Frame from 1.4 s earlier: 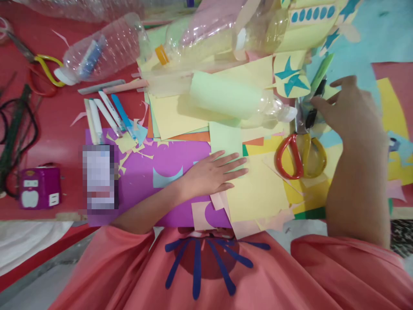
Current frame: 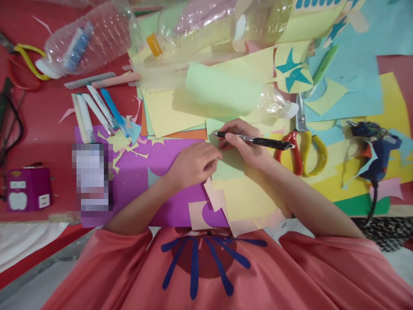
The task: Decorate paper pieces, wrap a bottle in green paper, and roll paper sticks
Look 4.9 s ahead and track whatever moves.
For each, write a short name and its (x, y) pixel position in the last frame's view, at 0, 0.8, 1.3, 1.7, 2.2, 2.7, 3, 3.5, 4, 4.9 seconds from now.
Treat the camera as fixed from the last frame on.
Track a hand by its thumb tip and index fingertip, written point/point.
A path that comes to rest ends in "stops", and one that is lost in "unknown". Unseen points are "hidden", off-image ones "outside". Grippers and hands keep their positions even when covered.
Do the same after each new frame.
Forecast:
black pen: (253, 140) (249, 148) (247, 149) (247, 149) (247, 149) (249, 149) (246, 150) (247, 150) (249, 147) (263, 143)
left hand: (214, 159)/(220, 160) (208, 152)/(210, 129) stops
right hand: (223, 135)/(221, 136) (216, 145)/(218, 144) (214, 148)/(214, 148) (215, 146)/(214, 148) (215, 145)/(215, 146) (217, 143)/(217, 144) (215, 146)/(214, 146) (217, 143)/(216, 144) (221, 141)/(220, 140) (233, 135)/(235, 137)

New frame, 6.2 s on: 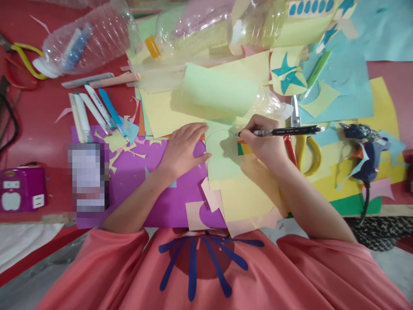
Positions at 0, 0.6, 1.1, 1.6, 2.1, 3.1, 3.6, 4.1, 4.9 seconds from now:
black pen: (277, 132) (281, 128) (286, 128) (276, 131) (280, 125) (280, 125) (288, 125) (291, 113) (260, 123)
folded light green paper: (222, 151) (222, 151) (222, 151) (222, 151) (222, 151) (222, 151) (220, 136) (201, 121) (218, 139)
plastic bottle wrapped in green paper: (234, 93) (234, 93) (234, 93) (236, 84) (236, 88) stops
left hand: (206, 153)/(206, 129) (207, 153)/(207, 129) (207, 153)/(206, 128) (206, 153)/(208, 129) (206, 154)/(208, 130) (206, 154)/(210, 130) (210, 147)/(208, 122) (203, 140)/(204, 137) (220, 158)/(221, 156)
right hand: (242, 135)/(250, 139) (244, 136)/(253, 139) (251, 118)/(241, 135) (265, 119)/(232, 119) (270, 109)/(236, 131) (270, 109)/(237, 125) (315, 95)/(237, 119) (257, 113)/(259, 130) (232, 132)/(242, 145)

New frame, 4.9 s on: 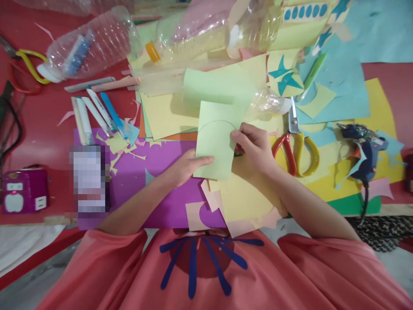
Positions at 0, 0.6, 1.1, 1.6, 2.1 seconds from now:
black pen: (258, 125) (241, 131) stops
folded light green paper: (217, 140) (210, 139) (207, 139) stops
scissors with red and yellow handles: (294, 133) (294, 133) (294, 133) (294, 136) (354, 140)
left hand: (219, 159)/(220, 157) (208, 145)/(208, 149) (208, 144)/(205, 148) (204, 145)/(202, 152) (203, 144)/(201, 152)
right hand: (231, 133)/(241, 146) (241, 123)/(234, 145) (254, 135)/(252, 132) (281, 149)/(297, 133) (336, 146)/(328, 142)

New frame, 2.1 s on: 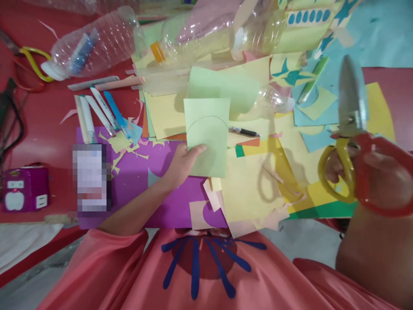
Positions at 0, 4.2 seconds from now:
scissors with red and yellow handles: (356, 142) (262, 169)
right hand: (338, 148)/(330, 143) (277, 172)/(242, 170)

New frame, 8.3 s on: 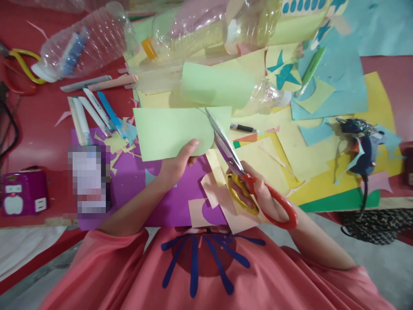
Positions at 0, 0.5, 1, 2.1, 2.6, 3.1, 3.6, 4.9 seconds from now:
folded light green paper: (176, 133) (179, 136) (178, 130) (182, 131) (181, 127) (183, 122) (184, 121) (188, 118)
scissors with red and yellow handles: (244, 175) (245, 173) hidden hidden hidden (251, 172) (251, 173) (275, 110)
plastic bottle wrapped in green paper: (233, 87) (233, 87) (233, 87) (233, 87) (233, 87) (233, 87) (233, 87) (238, 65)
left hand: (196, 140)/(188, 163) (203, 146)/(189, 166) (198, 146)/(191, 161) (207, 150)/(196, 159) (201, 146)/(196, 152) (195, 144)/(193, 145) (195, 143)/(191, 149) (199, 139)/(188, 126)
right hand: (255, 179)/(230, 182) (264, 172)/(226, 174) unknown

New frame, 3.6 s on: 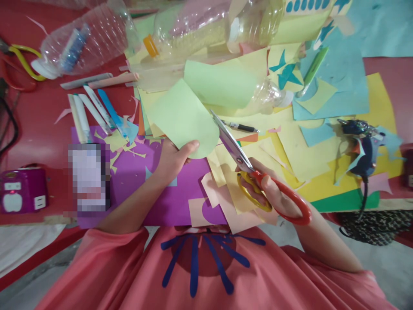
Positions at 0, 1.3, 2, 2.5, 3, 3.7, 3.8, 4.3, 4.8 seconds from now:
folded light green paper: (185, 120) (189, 117) (194, 121) (214, 136) (219, 137) (213, 120) (213, 121) (207, 127) (200, 123)
scissors with red and yellow handles: (253, 172) (277, 109) stops
plastic bottle wrapped in green paper: (234, 86) (240, 64) (240, 77) stops
left hand: (196, 142)/(191, 148) (200, 138)/(189, 125) (203, 141)/(190, 118) (218, 157)/(205, 129) (219, 160)/(205, 121) (204, 143)/(191, 122) (200, 141)/(188, 124) (205, 146)/(210, 132) (198, 142)/(201, 128)
right hand: (260, 177)/(239, 178) (280, 121)/(275, 103) (226, 143)/(220, 145) (242, 129)/(240, 124) (241, 132)/(232, 122) (228, 141)/(225, 128) (227, 143)/(224, 127) (225, 149)/(223, 121) (297, 131)/(291, 105)

